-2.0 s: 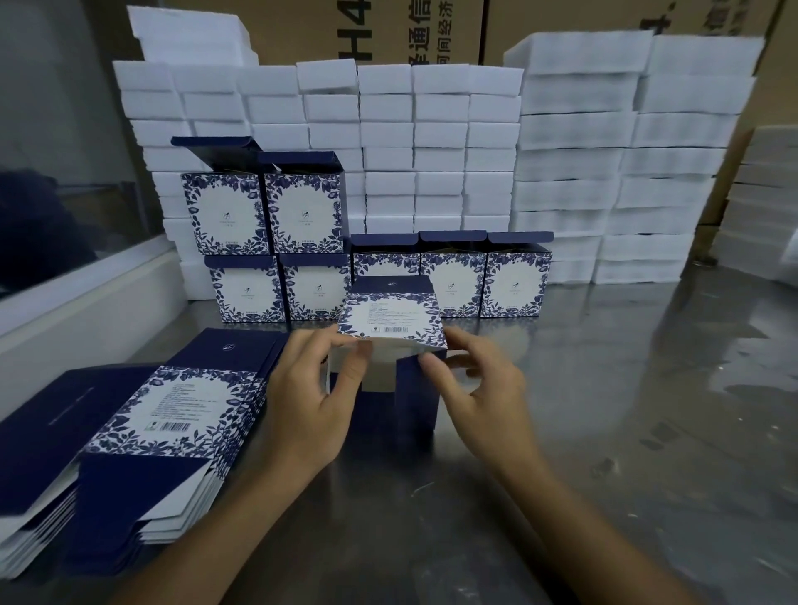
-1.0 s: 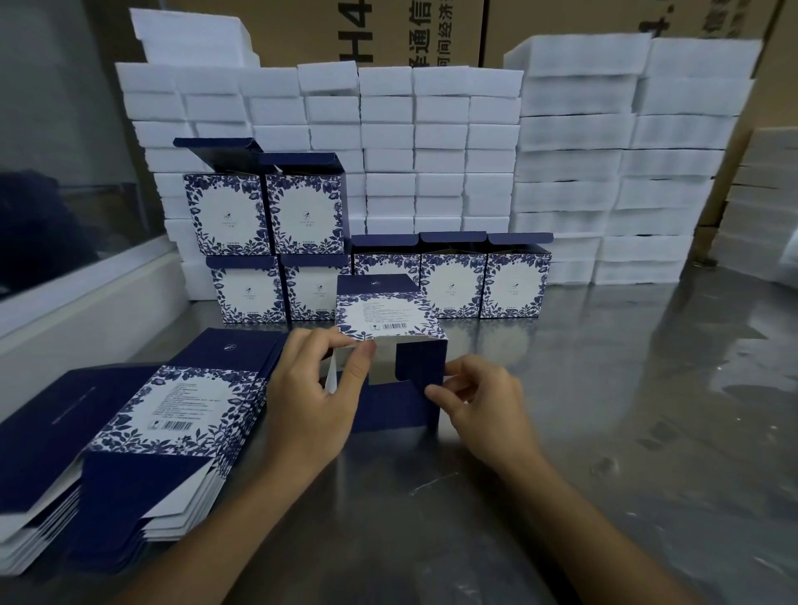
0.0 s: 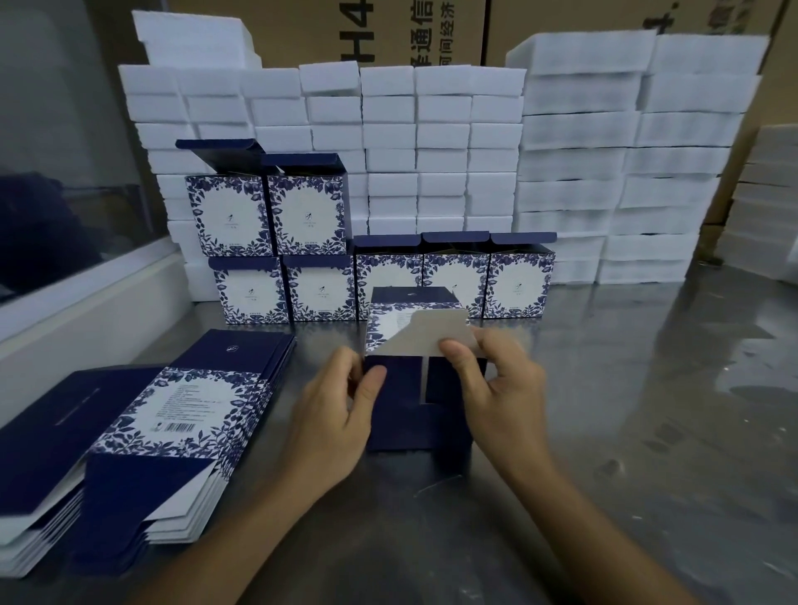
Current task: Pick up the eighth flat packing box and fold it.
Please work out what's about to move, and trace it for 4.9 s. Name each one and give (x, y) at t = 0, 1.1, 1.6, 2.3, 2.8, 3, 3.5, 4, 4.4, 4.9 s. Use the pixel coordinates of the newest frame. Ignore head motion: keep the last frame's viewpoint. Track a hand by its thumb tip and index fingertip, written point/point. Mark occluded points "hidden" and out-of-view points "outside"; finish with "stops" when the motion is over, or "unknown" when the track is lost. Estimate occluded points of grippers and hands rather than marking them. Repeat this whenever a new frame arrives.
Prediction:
navy and white floral packing box: (418, 372) (410, 357) (401, 356) (400, 357) (403, 355) (402, 354) (399, 347) (410, 337) (409, 365) (404, 341)
left hand: (384, 368)/(366, 387) (373, 405)/(351, 421) (367, 358)/(369, 336) (393, 382)/(371, 339) (404, 408)/(346, 324) (398, 403)/(339, 324) (398, 393)/(351, 338) (368, 366)/(348, 344) (402, 398)/(370, 355) (415, 419)/(357, 351)
right hand: (451, 337)/(456, 351) (459, 331)/(455, 347) (429, 351)/(424, 340) (419, 348)/(423, 344) (444, 347)/(448, 333) (413, 393)/(444, 328) (409, 377)/(447, 341) (441, 370)/(460, 350) (445, 347)/(417, 349) (475, 341)/(459, 375)

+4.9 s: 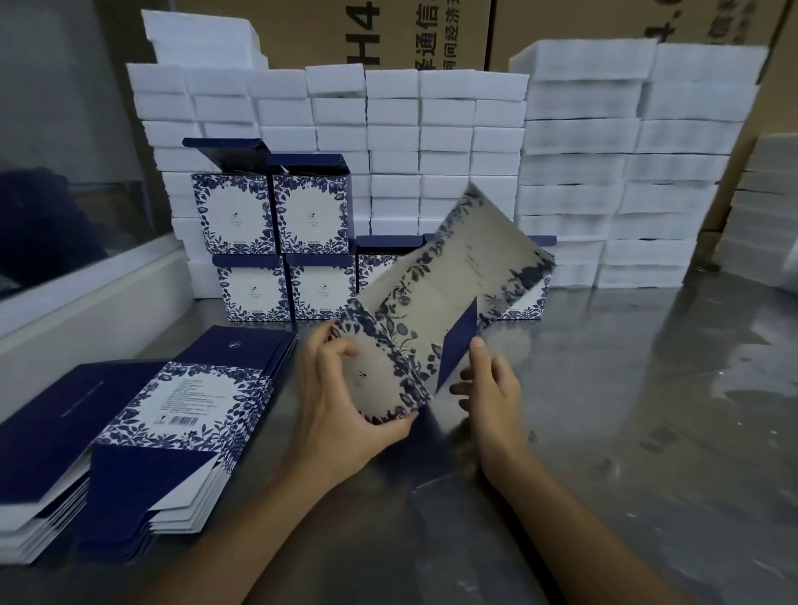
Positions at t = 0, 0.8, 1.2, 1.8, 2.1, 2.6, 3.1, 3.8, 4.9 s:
navy and white floral packing box: (405, 339) (400, 347) (401, 345) (422, 352) (402, 354) (414, 353) (423, 349) (412, 374) (426, 379)
left hand: (415, 416)/(360, 347) (412, 421)/(361, 348) (419, 415)/(347, 329) (415, 394)/(389, 344) (329, 338)/(353, 350) (352, 352)/(342, 397) (385, 378)/(373, 413) (343, 347)/(370, 356) (405, 382)/(375, 314)
right hand: (475, 341)/(459, 373) (445, 361)/(450, 408) (448, 341)/(436, 375) (468, 320)/(465, 328) (456, 333)/(451, 325) (447, 332)/(456, 319) (471, 320)/(471, 316) (471, 333)/(471, 359) (487, 324)/(489, 316)

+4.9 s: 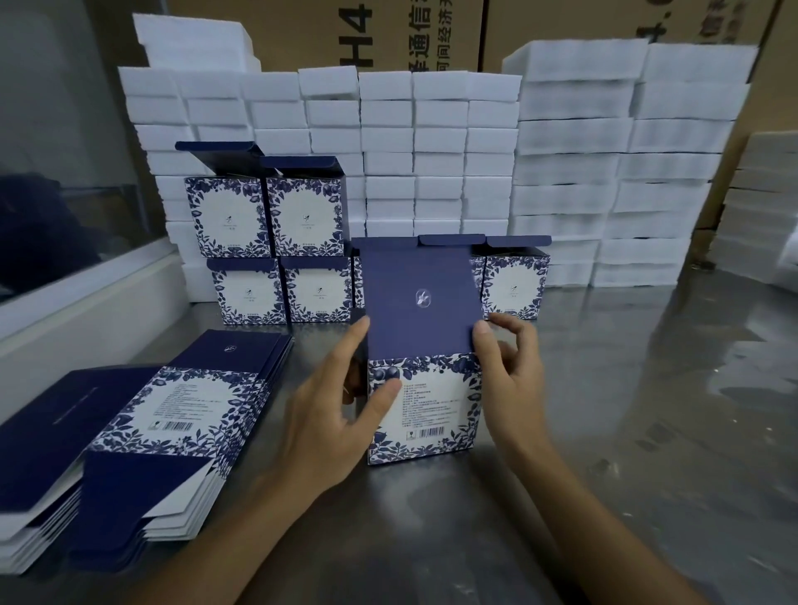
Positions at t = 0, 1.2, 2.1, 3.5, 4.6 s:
navy and white floral packing box: (421, 380) (411, 376) (407, 353) (404, 384) (404, 378)
left hand: (400, 384)/(369, 316) (378, 361)/(377, 346) (380, 386)/(365, 351) (370, 362)/(374, 336) (365, 355)/(372, 337)
right hand: (481, 325)/(483, 317) (422, 354)/(422, 340) (405, 386)/(453, 322) (422, 350)/(425, 341) (442, 348)/(438, 336)

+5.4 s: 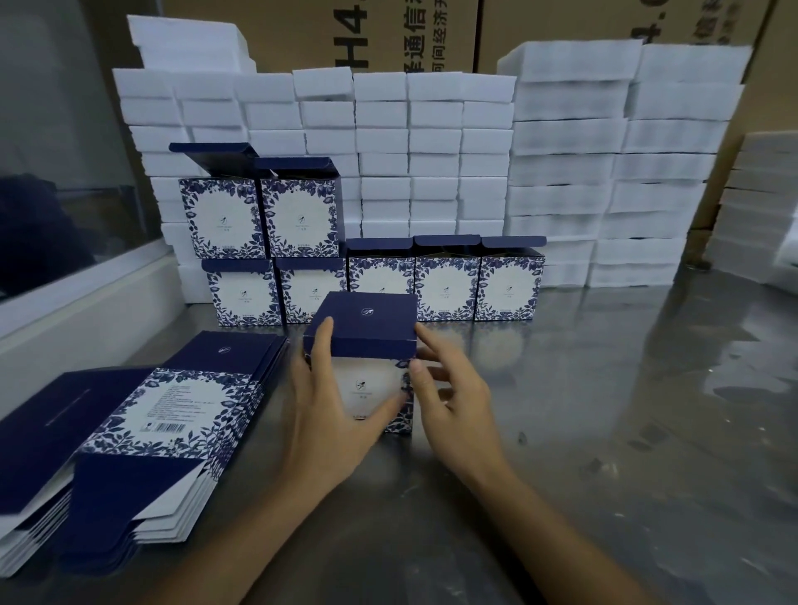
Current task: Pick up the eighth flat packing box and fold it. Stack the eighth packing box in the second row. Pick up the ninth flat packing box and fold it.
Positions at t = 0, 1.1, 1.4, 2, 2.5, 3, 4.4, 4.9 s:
navy and white floral packing box: (364, 364) (422, 341) (426, 255) (385, 217) (373, 210) stops
navy and white floral packing box: (126, 418) (126, 418) (126, 418) (126, 418) (126, 418) (126, 418) (138, 423) (152, 393)
left hand: (404, 391)/(329, 319) (389, 409)/(370, 325) (359, 396)/(351, 387) (358, 392)/(347, 387) (356, 392)/(345, 392) (354, 391)/(345, 392) (268, 399)/(230, 372) (237, 375)/(260, 364)
right hand: (418, 361)/(417, 321) (381, 383)/(456, 306) (386, 296)/(479, 224) (349, 234)/(390, 181) (353, 322)/(370, 297) (397, 369)/(403, 357) (455, 362)/(449, 372) (407, 368)/(402, 383)

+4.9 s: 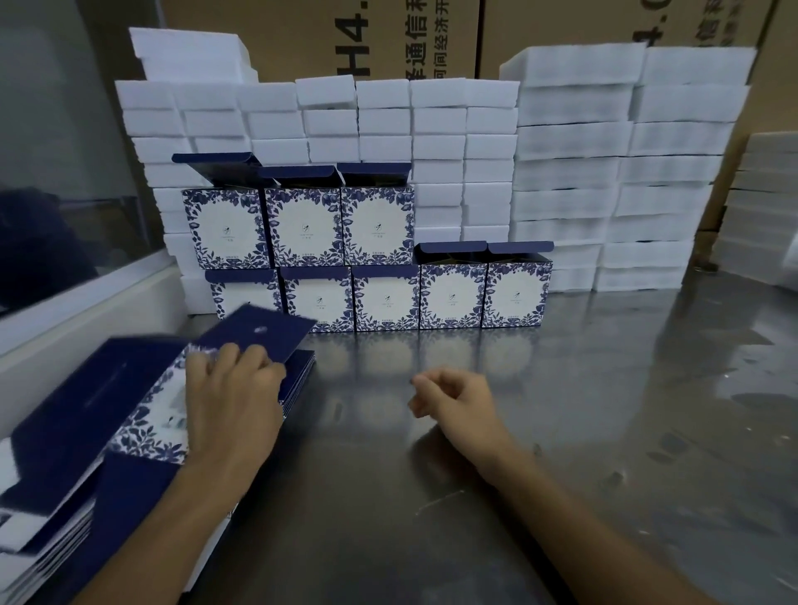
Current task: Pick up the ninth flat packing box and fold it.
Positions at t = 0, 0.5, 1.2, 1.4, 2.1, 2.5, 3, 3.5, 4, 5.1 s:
navy and white floral packing box: (156, 412) (345, 353) (398, 375) (389, 386) (375, 360) (362, 367) (400, 382) (393, 373) (380, 370) (392, 352)
left hand: (243, 390)/(266, 379) (389, 401)/(393, 412) (276, 382)/(287, 382) (273, 342)/(309, 335) (327, 349)/(374, 337) (337, 355)/(387, 344) (337, 389)/(333, 356) (410, 419)/(387, 358) (321, 350)/(341, 366) (324, 351)/(336, 354)
right hand: (416, 380)/(412, 395) (430, 356)/(405, 362) (495, 350)/(480, 361) (489, 351)/(486, 357) (410, 334)/(405, 312) (411, 381)/(374, 356) (499, 336)/(471, 333) (434, 332)/(444, 303) (452, 328)/(426, 374) (423, 365)/(428, 381)

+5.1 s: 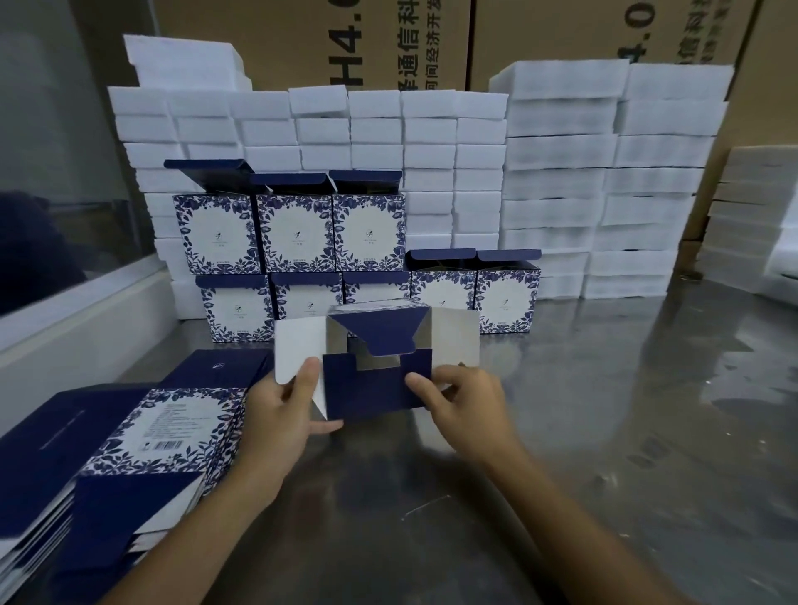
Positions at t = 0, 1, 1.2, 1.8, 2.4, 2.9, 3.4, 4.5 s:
navy and white floral packing box: (378, 358) (363, 339) (364, 340) (363, 354) (363, 355) (365, 362) (373, 369) (380, 378)
left hand: (311, 356)/(324, 360) (351, 390)/(363, 397) (351, 391)/(362, 401) (333, 398)/(340, 403) (330, 397)/(322, 330) (331, 359)/(327, 355) (353, 365)/(340, 368) (314, 362)/(342, 348)
right hand: (409, 371)/(415, 387) (377, 388)/(382, 438) (380, 381)/(388, 434) (427, 360)/(420, 405) (410, 375)/(408, 338) (399, 362)/(406, 353) (421, 362)/(423, 369) (421, 353)/(425, 372)

